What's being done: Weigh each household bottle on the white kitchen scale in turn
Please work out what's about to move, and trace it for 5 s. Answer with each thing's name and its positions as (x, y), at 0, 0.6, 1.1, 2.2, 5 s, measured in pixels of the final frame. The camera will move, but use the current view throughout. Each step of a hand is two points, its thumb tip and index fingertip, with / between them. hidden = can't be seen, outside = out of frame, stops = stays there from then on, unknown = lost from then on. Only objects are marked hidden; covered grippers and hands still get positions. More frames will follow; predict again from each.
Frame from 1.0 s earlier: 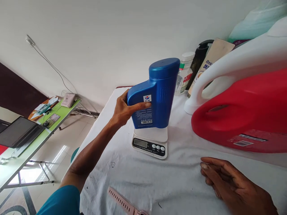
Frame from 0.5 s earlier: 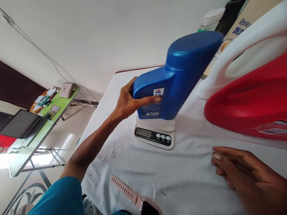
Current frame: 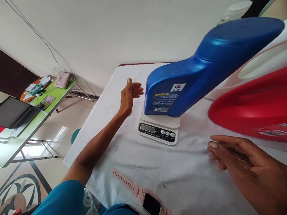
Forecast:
blue motor oil bottle: (188, 81) (188, 81) (188, 81) (190, 81) (286, 36)
left hand: (126, 77)/(142, 87) (134, 84)/(139, 96) (141, 85)/(139, 98) (167, 111)/(161, 95) unknown

